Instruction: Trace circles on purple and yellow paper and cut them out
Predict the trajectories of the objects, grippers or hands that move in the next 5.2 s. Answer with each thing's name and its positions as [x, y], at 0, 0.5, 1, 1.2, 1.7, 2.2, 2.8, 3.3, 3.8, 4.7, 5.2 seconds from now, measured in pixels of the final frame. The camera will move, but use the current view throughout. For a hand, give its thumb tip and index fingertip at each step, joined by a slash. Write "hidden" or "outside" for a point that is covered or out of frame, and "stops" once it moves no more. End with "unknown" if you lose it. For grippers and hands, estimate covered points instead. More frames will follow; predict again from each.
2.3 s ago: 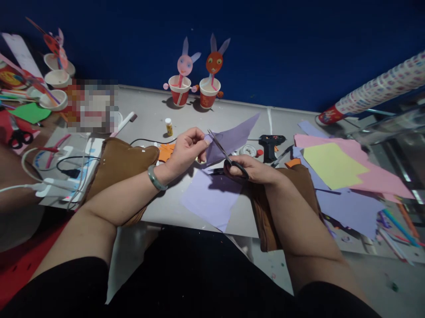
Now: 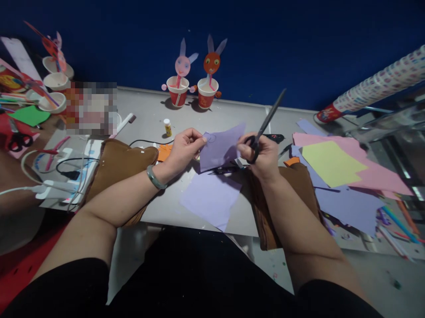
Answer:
black-handled scissors: [263, 129] [265, 124] [262, 129] [250, 134] [256, 136] [220, 156] stops
purple paper sheet with traced circles: [221, 148] [227, 147] [230, 144] [227, 150] [229, 151] [191, 125] [190, 118] [189, 124] [193, 129] [201, 126] [202, 126]
left hand: [212, 137]/[200, 141] [207, 140]/[198, 141] [207, 168]/[213, 161] [214, 151]/[212, 147] [216, 159]/[208, 156] [203, 130]/[200, 132] [201, 122]/[196, 125] [205, 126]/[202, 134] [208, 135]/[203, 139] [212, 140]/[206, 142] [212, 140]/[206, 144]
right hand: [235, 144]/[240, 146] [239, 137]/[254, 143] [243, 137]/[259, 142] [237, 144]/[253, 145] [242, 141]/[254, 145] [212, 175]/[226, 168] [212, 173]/[226, 168] [211, 172]/[224, 167] [215, 170]/[219, 170] stops

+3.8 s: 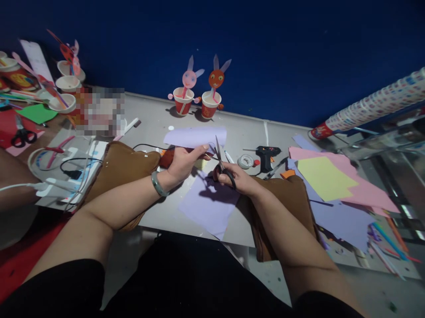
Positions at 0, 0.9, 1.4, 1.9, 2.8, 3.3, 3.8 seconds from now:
purple paper sheet with traced circles: [197, 138] [205, 135] stops

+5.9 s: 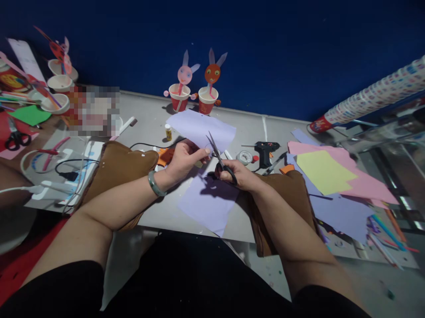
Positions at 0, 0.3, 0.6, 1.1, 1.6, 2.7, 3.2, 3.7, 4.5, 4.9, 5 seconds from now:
black-handled scissors: [220, 160] [220, 160] [220, 160] [220, 160] [220, 160] [219, 161] [219, 160] [216, 165] [248, 157] [224, 168] [224, 168]
purple paper sheet with traced circles: [203, 130] [203, 130] [203, 130] [206, 132] [210, 135] [216, 139] [218, 141] [217, 148] [209, 144] stops
left hand: [212, 148]/[207, 152] [213, 147]/[205, 150] [213, 147]/[203, 150] [213, 146]/[201, 150] [211, 145]/[199, 149] [212, 144]/[200, 146] [214, 145]/[201, 148] [208, 138]/[197, 143] [207, 144]/[197, 147] stops
right hand: [218, 174]/[225, 174] [218, 174]/[224, 174] [218, 175]/[224, 174] [218, 175]/[223, 175] [217, 177]/[225, 175] [217, 176]/[224, 177] [216, 176]/[225, 175] [218, 180]/[219, 179] [258, 173]/[249, 177] [229, 184]/[232, 183] [226, 183]/[232, 182]

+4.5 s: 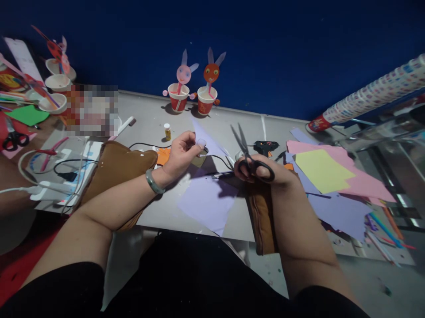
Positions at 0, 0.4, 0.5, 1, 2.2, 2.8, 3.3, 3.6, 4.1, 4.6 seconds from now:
black-handled scissors: [248, 156] [224, 167] [224, 167] [223, 167] [223, 164] [222, 164] [222, 163] [222, 164] stops
purple paper sheet with traced circles: [209, 143] [210, 140] [210, 142] [213, 140] [213, 135] [213, 133] [214, 132] [214, 137] stops
left hand: [207, 144]/[197, 147] [204, 143]/[196, 145] [204, 143]/[196, 144] [203, 140]/[194, 143] [206, 146]/[197, 148] [207, 148]/[199, 150] [208, 144]/[200, 149] [208, 147]/[202, 151] [210, 149]/[203, 152] [211, 151]/[205, 153]
right hand: [258, 173]/[248, 177] [228, 184]/[232, 182] [225, 183]/[231, 181] [225, 180]/[227, 183] [227, 175]/[228, 182] [225, 177]/[230, 180] [224, 177]/[231, 180] [225, 178]/[229, 181] [228, 178]/[231, 181] [229, 180]/[229, 182]

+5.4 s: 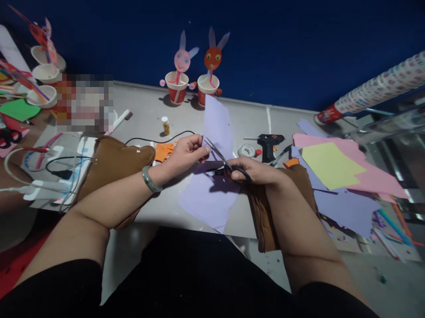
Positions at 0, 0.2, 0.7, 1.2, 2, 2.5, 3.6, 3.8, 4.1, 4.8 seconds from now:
purple paper sheet with traced circles: [218, 129] [218, 129] [217, 128] [218, 126] [222, 125] [222, 124] [215, 137] [217, 136] [222, 135] [219, 137]

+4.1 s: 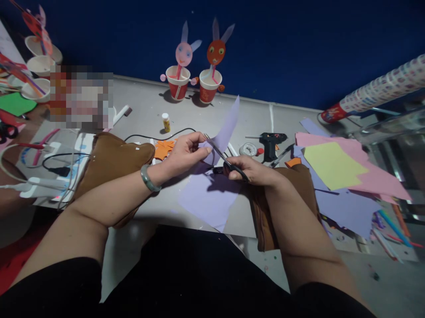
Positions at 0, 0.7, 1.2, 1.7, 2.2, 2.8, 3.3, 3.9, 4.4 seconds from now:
purple paper sheet with traced circles: [224, 133] [221, 135] [223, 138] [217, 140] [209, 142] [210, 138] [212, 149] [215, 147] [216, 147]

